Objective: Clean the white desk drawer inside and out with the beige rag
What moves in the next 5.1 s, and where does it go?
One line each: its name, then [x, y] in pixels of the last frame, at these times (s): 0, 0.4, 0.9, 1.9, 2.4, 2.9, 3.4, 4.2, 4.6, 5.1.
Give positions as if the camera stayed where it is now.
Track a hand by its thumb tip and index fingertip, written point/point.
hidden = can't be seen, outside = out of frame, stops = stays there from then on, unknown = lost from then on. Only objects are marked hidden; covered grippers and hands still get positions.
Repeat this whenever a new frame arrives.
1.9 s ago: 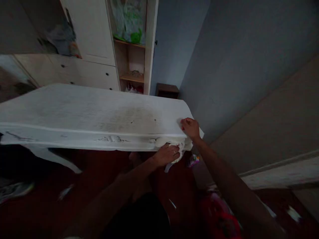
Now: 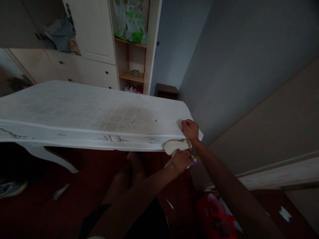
beige rag: [176, 147] [163, 152] [146, 109] [141, 113] stops
left hand: [189, 159]/[189, 159] [173, 169]/[175, 164] [144, 115]/[146, 102] [118, 119]/[116, 118] [116, 125]/[118, 122] stops
right hand: [183, 122]/[182, 128] [183, 122]/[182, 128] [183, 122]/[182, 128] [183, 122]/[182, 128] [183, 121]/[182, 127] [179, 121]/[182, 116] [176, 125]/[177, 121] [177, 124]/[178, 120] [176, 124]/[177, 121] [176, 124]/[177, 123]

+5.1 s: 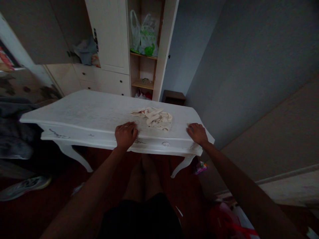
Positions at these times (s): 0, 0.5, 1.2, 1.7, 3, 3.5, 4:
white desk drawer: [165, 145] [165, 145] [166, 144] [166, 145] [165, 156] [165, 160] [165, 163]
left hand: [135, 128]/[137, 126] [162, 152]/[165, 152] [165, 143]/[167, 145] [164, 145]/[168, 147] [165, 169]/[169, 172] [165, 176]/[170, 180] [164, 180]/[169, 183]

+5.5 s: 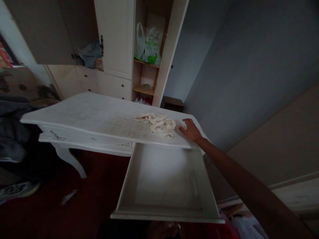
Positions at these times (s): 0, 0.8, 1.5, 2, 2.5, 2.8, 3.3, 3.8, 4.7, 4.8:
beige rag: [159, 125] [155, 126] [183, 166] [178, 172] [154, 169] [154, 172] [147, 186] [146, 195] [174, 198] [181, 197]
right hand: [179, 126]/[181, 120] [155, 131]/[153, 120] [185, 171]/[181, 156] [171, 157]/[174, 149] [141, 159]/[141, 148] [142, 163]/[139, 152] [143, 193]/[137, 190] [144, 201]/[131, 203] [182, 203]/[169, 207] [191, 203]/[177, 206]

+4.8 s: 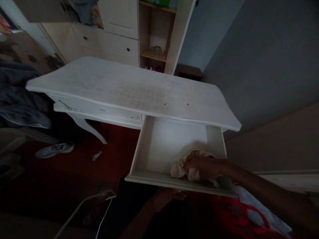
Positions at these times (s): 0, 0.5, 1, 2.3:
beige rag: [191, 169] [199, 170] [199, 169] [196, 152]
white desk drawer: [180, 155] [182, 157] [184, 161] [179, 159]
left hand: [177, 190]/[181, 189] [183, 202]/[184, 192] [182, 194]/[179, 194] [181, 192]/[179, 193]
right hand: [201, 176]/[186, 176] [208, 179]/[192, 171] [209, 179]/[193, 172] [200, 152]/[198, 143]

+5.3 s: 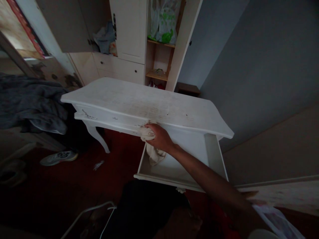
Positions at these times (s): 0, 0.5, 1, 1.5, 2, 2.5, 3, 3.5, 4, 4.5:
beige rag: [151, 143] [144, 168] [203, 179] [209, 158] [207, 153] [188, 163] [178, 163] [170, 144] [156, 143] [155, 166]
white desk drawer: [182, 161] [182, 161] [182, 160] [181, 159] [179, 158] [180, 157] [177, 155] [182, 156] [182, 157] [184, 156]
right hand: [146, 139]/[144, 127] [142, 185]/[136, 172] [203, 194]/[199, 187] [215, 158]/[206, 152] [194, 141]/[191, 140] [193, 172]/[188, 148] [186, 170]/[193, 153] [169, 145]/[175, 132] [152, 143]/[153, 133] [153, 169]/[151, 168]

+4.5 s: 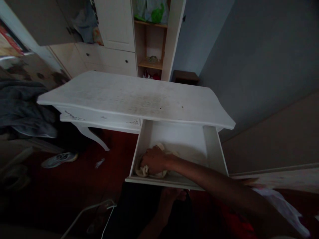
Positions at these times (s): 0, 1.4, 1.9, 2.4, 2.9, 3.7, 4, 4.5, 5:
beige rag: [150, 166] [204, 165] [206, 105] [201, 109] [201, 104] stops
white desk drawer: [178, 157] [176, 157] [177, 160] [177, 160] [176, 160] [181, 161] [185, 162] [190, 165] [190, 155]
left hand: [179, 187]/[184, 191] [179, 186]/[184, 190] [177, 186]/[180, 189] [176, 186]/[180, 188] [175, 185]/[178, 187] [174, 186]/[178, 187] [176, 188]/[179, 188] [176, 183]/[183, 191] [184, 176]/[186, 181]
right hand: [147, 169]/[146, 168] [208, 161]/[193, 158] [211, 103]/[199, 94] [206, 122]/[200, 97] [205, 109]/[205, 95] [202, 109]/[214, 95] [201, 110]/[214, 95] [200, 114]/[213, 94] [201, 115]/[214, 95]

